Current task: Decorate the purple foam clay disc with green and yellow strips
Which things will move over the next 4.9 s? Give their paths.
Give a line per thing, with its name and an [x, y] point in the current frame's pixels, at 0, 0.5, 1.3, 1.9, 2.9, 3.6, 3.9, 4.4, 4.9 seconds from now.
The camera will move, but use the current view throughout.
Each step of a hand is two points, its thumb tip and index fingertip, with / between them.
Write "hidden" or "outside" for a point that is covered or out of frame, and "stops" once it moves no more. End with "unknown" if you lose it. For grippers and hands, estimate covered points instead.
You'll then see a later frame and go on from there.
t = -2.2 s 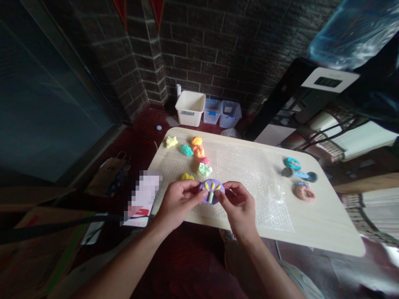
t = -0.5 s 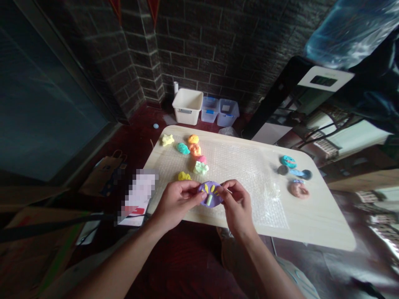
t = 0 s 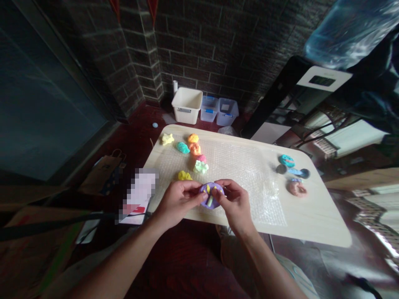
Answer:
decorated purple foam clay disc: [211, 195] [211, 197] [209, 198] [209, 202] [212, 200] [208, 187] [211, 189] stops
left hand: [211, 196]/[209, 195] [212, 196]/[208, 195] [208, 196]/[202, 200] [210, 194]/[204, 201] [214, 197]/[213, 196] [203, 182]/[205, 181] [207, 186]/[208, 184] [210, 189]/[210, 186] [207, 186]/[208, 184]
right hand: [212, 190]/[214, 187] [214, 187]/[215, 189] [208, 196]/[211, 192] [208, 198]/[211, 194] [212, 194]/[214, 190] [213, 192]/[211, 183] [210, 193]/[209, 186] [210, 193]/[209, 189] [206, 198]/[208, 184]

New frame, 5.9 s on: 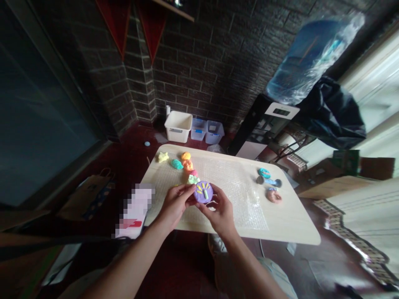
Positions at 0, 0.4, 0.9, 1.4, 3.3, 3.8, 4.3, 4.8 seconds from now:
decorated purple foam clay disc: [203, 192] [204, 191] [266, 209] [281, 217] [268, 206] stops
bright yellow foam clay lump: [178, 190] [178, 190] [178, 190] [178, 190] [178, 190] [181, 192] [185, 195] [197, 201]
left hand: [199, 186]/[199, 188] [185, 178]/[190, 181] [170, 175]/[174, 177] [179, 182]/[178, 180] [197, 199]/[200, 203] [184, 197]/[182, 188] [191, 201]/[187, 188] [197, 210]/[198, 197]
right hand: [196, 205]/[207, 185] [197, 201]/[208, 185] [259, 213]/[267, 205] [278, 222]/[284, 212] [266, 210]/[273, 208] [267, 209]/[268, 203] [202, 208]/[203, 197] [197, 205]/[197, 191]

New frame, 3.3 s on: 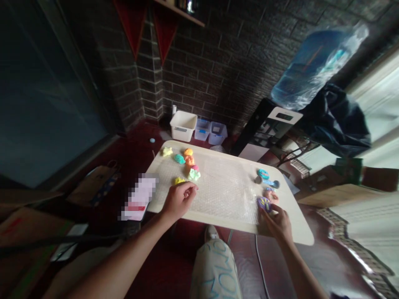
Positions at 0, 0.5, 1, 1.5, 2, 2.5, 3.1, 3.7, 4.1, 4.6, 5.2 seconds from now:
bright yellow foam clay lump: [180, 181] [182, 184] [186, 187] [198, 192] [194, 192] [198, 188] [196, 190] stops
left hand: [196, 189]/[198, 193] [184, 187]/[183, 180] [190, 192]/[188, 180] [196, 199]/[197, 188] [195, 196]/[195, 196] [199, 187]/[199, 187] [198, 184]/[197, 188] [199, 193]/[196, 197] [196, 184]/[198, 192] [200, 190]/[199, 194] [197, 191]/[199, 189]
right hand: [261, 207]/[269, 207] [260, 203]/[263, 198] [200, 196]/[202, 187] [195, 193]/[197, 183] [192, 196]/[195, 191] [195, 190]/[196, 192] [200, 183]/[198, 190] [197, 187]/[193, 189] [197, 190]/[194, 186] [198, 189]/[195, 188] [196, 193]/[197, 186]

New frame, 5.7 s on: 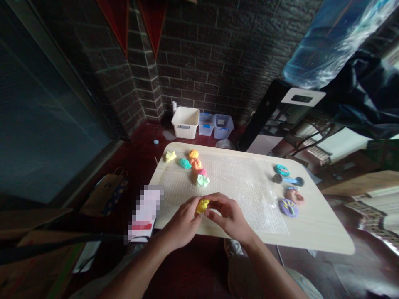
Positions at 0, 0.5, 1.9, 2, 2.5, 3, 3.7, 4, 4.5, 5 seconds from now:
left hand: [201, 213]/[208, 206] [207, 204]/[206, 210] [210, 204]/[207, 199] [211, 205]/[207, 198] [209, 203]/[206, 202] [206, 199]/[204, 200] [206, 205]/[204, 199] [208, 205]/[207, 197] [205, 204]/[205, 196] [203, 202]/[206, 197]
right hand: [207, 212]/[204, 200] [211, 202]/[205, 196] [211, 198]/[210, 205] [212, 196]/[211, 203] [211, 197]/[206, 206] [202, 211]/[204, 197] [207, 203]/[203, 199] [206, 207]/[204, 200] [209, 203]/[206, 197] [208, 204]/[206, 195]

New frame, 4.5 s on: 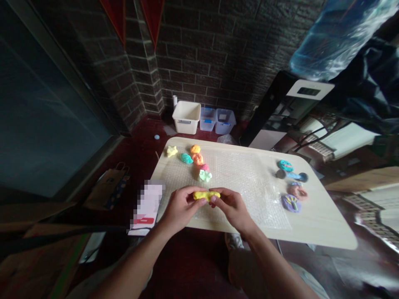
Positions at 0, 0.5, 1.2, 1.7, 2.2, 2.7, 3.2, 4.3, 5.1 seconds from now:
bright yellow foam clay lump: [206, 195] [204, 196] [206, 198] [206, 200] [205, 199] [202, 202] [211, 199] [207, 195] [209, 221]
left hand: [208, 199]/[208, 191] [206, 197]/[209, 192] [204, 202]/[210, 197] [205, 203]/[209, 202] [203, 201]/[209, 202] [208, 204]/[205, 205] [215, 201]/[212, 207] [206, 202]/[206, 201] [213, 223]/[214, 222]
right hand: [211, 198]/[208, 192] [211, 200]/[209, 190] [209, 203]/[206, 193] [209, 202]/[206, 199] [209, 202]/[205, 196] [207, 206]/[205, 197] [213, 199]/[210, 198] [204, 193]/[205, 193] [211, 199]/[214, 218]

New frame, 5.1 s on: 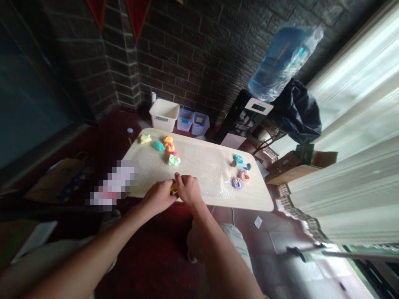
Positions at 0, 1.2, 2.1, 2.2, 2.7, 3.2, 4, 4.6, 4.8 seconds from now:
bright yellow foam clay lump: [174, 189] [174, 170] [182, 169] [181, 166] [192, 171] [207, 187] [195, 193] [191, 183] [189, 185]
left hand: [177, 191]/[178, 191] [152, 152]/[154, 159] [66, 77]/[82, 92] unknown
right hand: [177, 172]/[179, 187] [186, 158]/[183, 176] [193, 164]/[189, 170] [187, 166]/[188, 164] [200, 169]/[195, 169] [199, 186]/[203, 185] [201, 193]/[199, 192] [193, 186]/[191, 183] [193, 187]/[190, 185]

